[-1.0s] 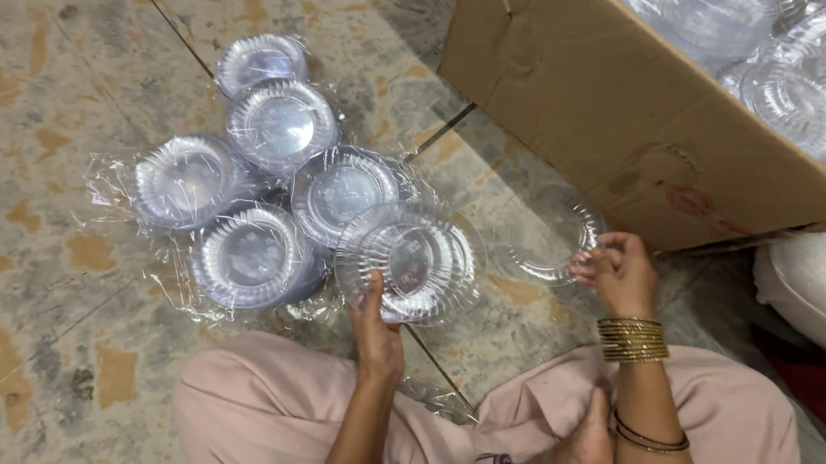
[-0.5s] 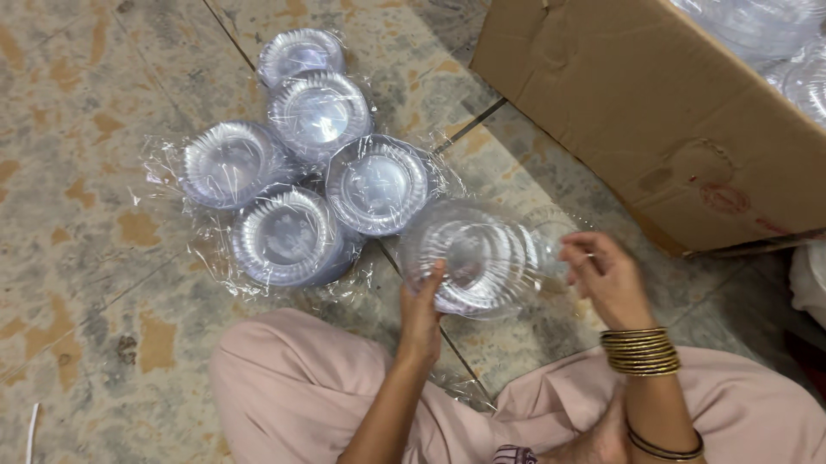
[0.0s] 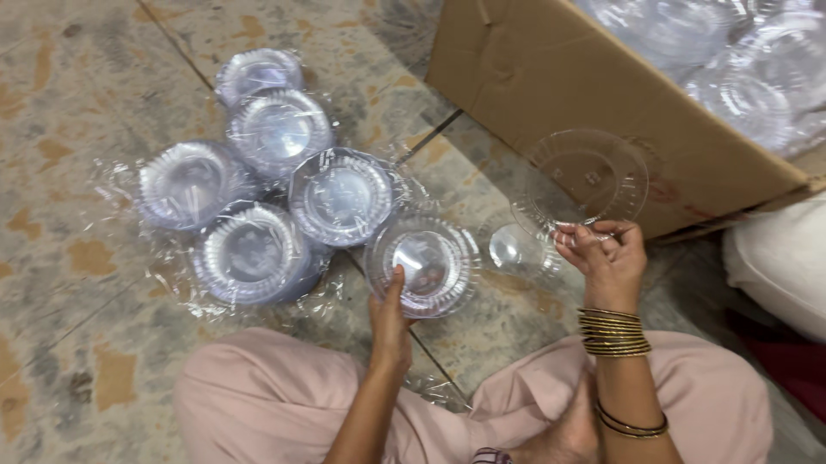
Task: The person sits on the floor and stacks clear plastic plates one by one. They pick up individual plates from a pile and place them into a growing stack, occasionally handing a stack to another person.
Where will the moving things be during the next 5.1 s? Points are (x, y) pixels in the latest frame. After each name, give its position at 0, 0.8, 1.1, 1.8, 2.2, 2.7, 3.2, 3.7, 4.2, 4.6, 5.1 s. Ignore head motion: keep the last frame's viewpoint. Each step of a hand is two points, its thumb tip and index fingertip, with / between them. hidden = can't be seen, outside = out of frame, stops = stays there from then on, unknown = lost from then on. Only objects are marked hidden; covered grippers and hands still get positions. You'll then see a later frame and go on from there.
stack of clear plastic plates: (422, 264) (437, 274) (437, 268) (452, 270) (437, 267) (431, 262) (453, 270) (460, 275) (350, 226) (341, 250) (362, 251)
clear plastic plate: (585, 184) (562, 187) (542, 221) (529, 236) (520, 246) (520, 246) hidden hidden hidden hidden hidden
clear plastic plate: hidden hidden hidden (471, 270) (597, 172) (589, 180) (525, 244) (525, 244) (525, 244) (525, 244) hidden
clear plastic plate: hidden hidden hidden hidden hidden hidden hidden (470, 274) (489, 258) (451, 303) (526, 234)
left hand: (397, 269)/(402, 259) (410, 269)/(428, 265) (408, 265)/(428, 261) (424, 267)/(444, 265) (398, 263)/(427, 260) (376, 265)/(410, 255) (396, 263)/(445, 262) (404, 264)/(447, 263) (336, 266)/(349, 242) (297, 264)/(321, 240) (302, 269)/(348, 242)
right hand: (583, 229)/(597, 227) (581, 231)/(590, 219) (571, 243)/(573, 230) (526, 253)/(530, 247) (602, 229)/(633, 211) (600, 231)/(622, 210) (547, 247)/(556, 229) (516, 261)/(520, 252) (529, 271)/(538, 251) (491, 298)/(486, 294) (561, 253)/(564, 257)

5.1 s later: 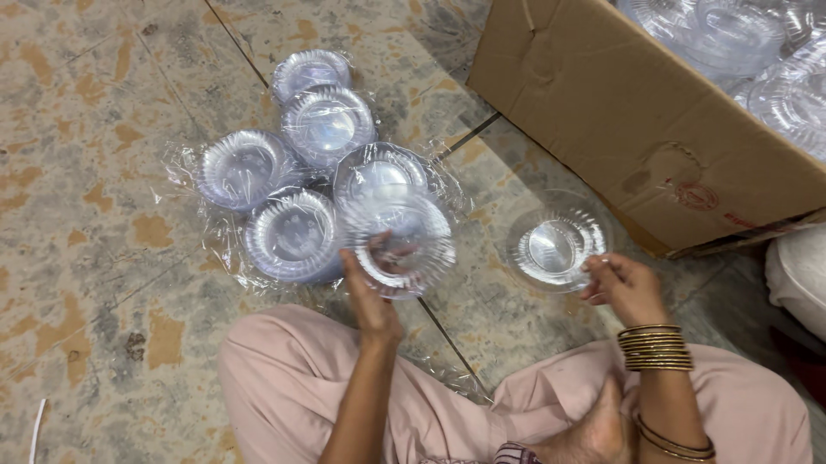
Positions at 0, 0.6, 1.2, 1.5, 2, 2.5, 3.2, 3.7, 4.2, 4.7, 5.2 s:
stack of clear plastic plates: (398, 242) (488, 272) (472, 265) (468, 261) (496, 277) (477, 265) (460, 252) (531, 262) (580, 221) (473, 290) (582, 227)
clear plastic plate: hidden (500, 277) (631, 192) (587, 224) (561, 244) (561, 244) hidden hidden hidden hidden hidden
clear plastic plate: hidden hidden hidden hidden (505, 275) (570, 208) (567, 239) (558, 245) stops
left hand: (342, 254)/(384, 233) (442, 254)/(474, 255) (422, 250)/(462, 256) (407, 252)/(460, 251) (445, 254)/(479, 258) (435, 252)/(472, 256) (391, 255)/(457, 249) (435, 253)/(488, 268) (435, 282)/(427, 285) (396, 264)/(374, 246) (418, 256)/(429, 252)
right hand: (592, 260)/(595, 265) (541, 271)/(551, 258) (611, 250)/(631, 235) (618, 253)/(620, 239) (548, 267)/(548, 260) (596, 244)/(608, 230) (602, 257)/(616, 244) (558, 263)/(553, 254) (596, 249)/(600, 237) (510, 287)/(502, 269) (604, 242)/(594, 243)

